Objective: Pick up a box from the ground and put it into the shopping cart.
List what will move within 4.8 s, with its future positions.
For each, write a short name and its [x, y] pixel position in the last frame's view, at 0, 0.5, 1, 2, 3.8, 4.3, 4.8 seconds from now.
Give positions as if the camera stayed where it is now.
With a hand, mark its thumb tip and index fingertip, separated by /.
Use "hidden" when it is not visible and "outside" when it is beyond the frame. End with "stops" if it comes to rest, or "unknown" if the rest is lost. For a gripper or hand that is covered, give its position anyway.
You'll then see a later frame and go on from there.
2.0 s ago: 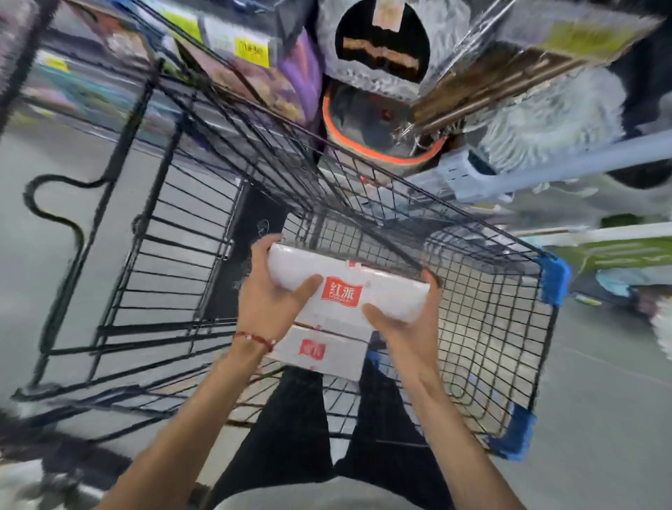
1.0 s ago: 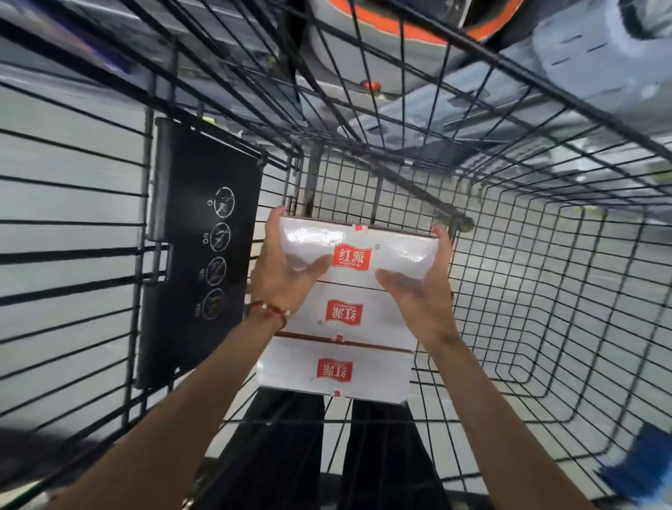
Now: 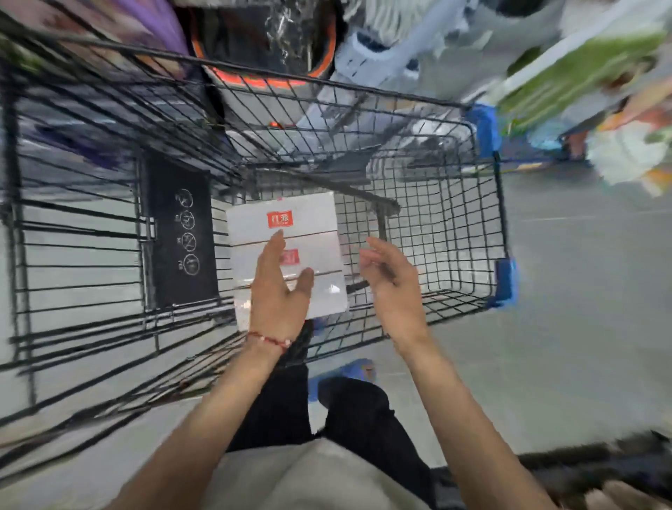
left hand: [310, 271]/[280, 233] [528, 396]/[532, 343] outside outside outside unknown
right hand: [362, 264]/[361, 242] [578, 428]/[588, 414] outside outside outside outside outside

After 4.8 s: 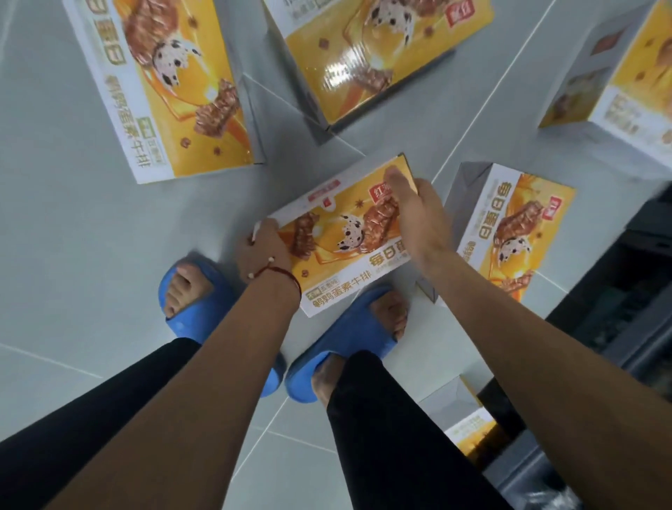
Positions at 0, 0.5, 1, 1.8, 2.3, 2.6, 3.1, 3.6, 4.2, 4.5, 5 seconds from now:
white and yellow snack box: [344, 233] [305, 297] hidden hidden hidden hidden hidden hidden hidden hidden hidden
left hand: [273, 225]/[267, 235] outside/[27, 175] unknown
right hand: [391, 163]/[394, 182] [419, 266]/[468, 272] unknown

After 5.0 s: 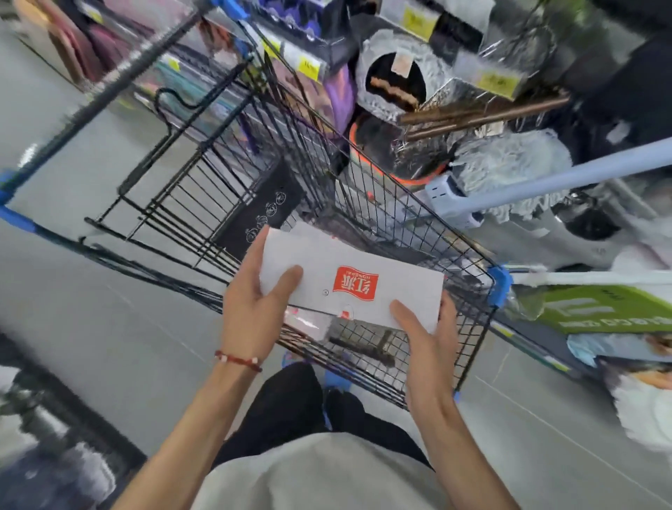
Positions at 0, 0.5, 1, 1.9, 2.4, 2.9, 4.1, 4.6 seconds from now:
white and yellow snack box: [353, 280] [343, 206] [348, 208] [344, 225] [344, 225] [344, 225] hidden hidden
left hand: [295, 266]/[273, 226] [315, 187]/[301, 162] [322, 197]/[313, 174] [317, 219]/[308, 205] [320, 265]/[324, 251] [467, 456]/[481, 451] outside outside
right hand: [393, 307]/[424, 282] [357, 228]/[394, 219] [364, 222]/[388, 217] [353, 251]/[368, 240] [368, 332]/[378, 314] outside outside outside

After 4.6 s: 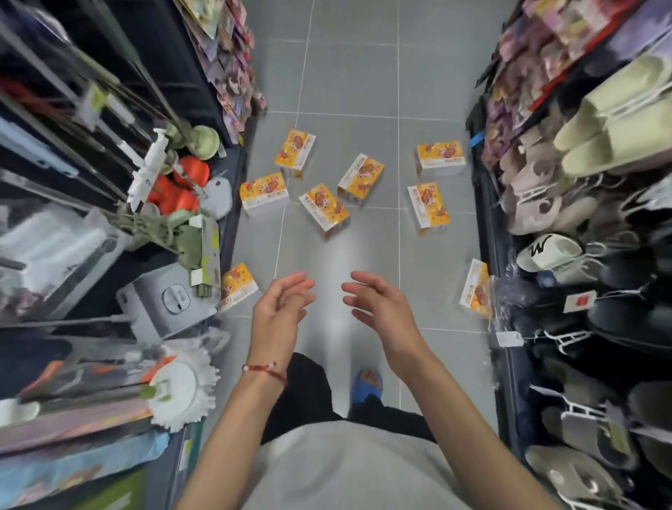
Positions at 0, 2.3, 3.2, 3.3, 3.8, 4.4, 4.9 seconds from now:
white and yellow snack box: [324, 208] [325, 208] [338, 164] [341, 152] [355, 83] [371, 63] [410, 150]
left hand: [305, 289]/[308, 276] [330, 183]/[320, 195] [328, 138]/[323, 142] [326, 129]/[325, 129] [334, 63]/[336, 63] [360, 29]/[368, 31] [422, 113]/[441, 109]
right hand: [358, 289]/[350, 276] [348, 206]/[339, 211] [358, 161]/[367, 170] [361, 144]/[368, 154] [374, 77]/[392, 88] [383, 73]/[403, 81] [406, 170]/[422, 191]

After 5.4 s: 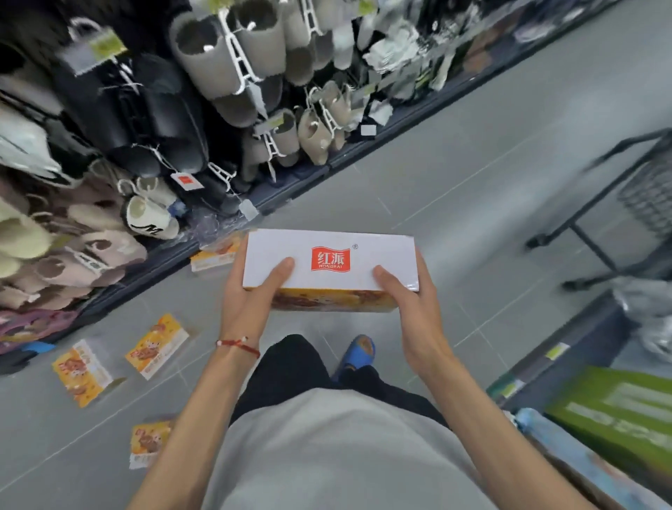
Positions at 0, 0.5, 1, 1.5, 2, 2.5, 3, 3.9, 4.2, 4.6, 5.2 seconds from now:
white and yellow snack box: [331, 268] [460, 136] [552, 56] outside outside outside outside outside outside outside outside
left hand: [290, 260]/[260, 233] [438, 101]/[428, 83] [542, 4]/outside outside outside outside outside outside outside outside outside
right hand: [376, 270]/[391, 243] [504, 140]/[523, 132] [588, 73]/[609, 67] outside outside outside outside outside outside outside outside

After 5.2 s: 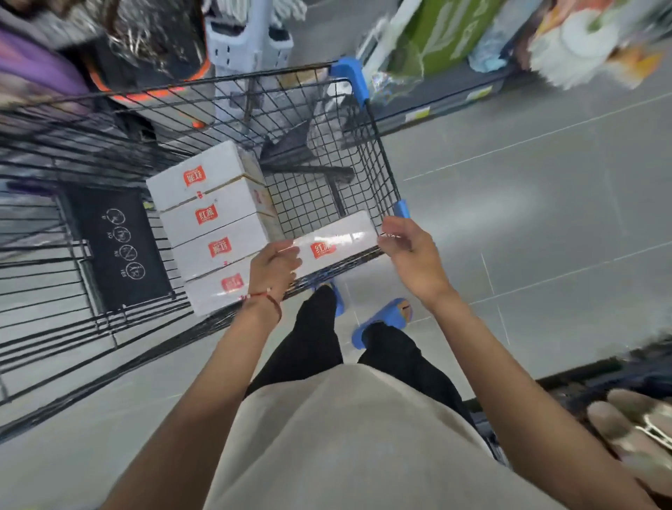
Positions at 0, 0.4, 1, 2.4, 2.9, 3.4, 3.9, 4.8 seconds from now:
left hand: [294, 257]/[297, 245] [468, 258]/[469, 247] outside outside outside outside outside outside
right hand: [380, 240]/[380, 224] [545, 272]/[545, 253] outside outside outside outside outside outside

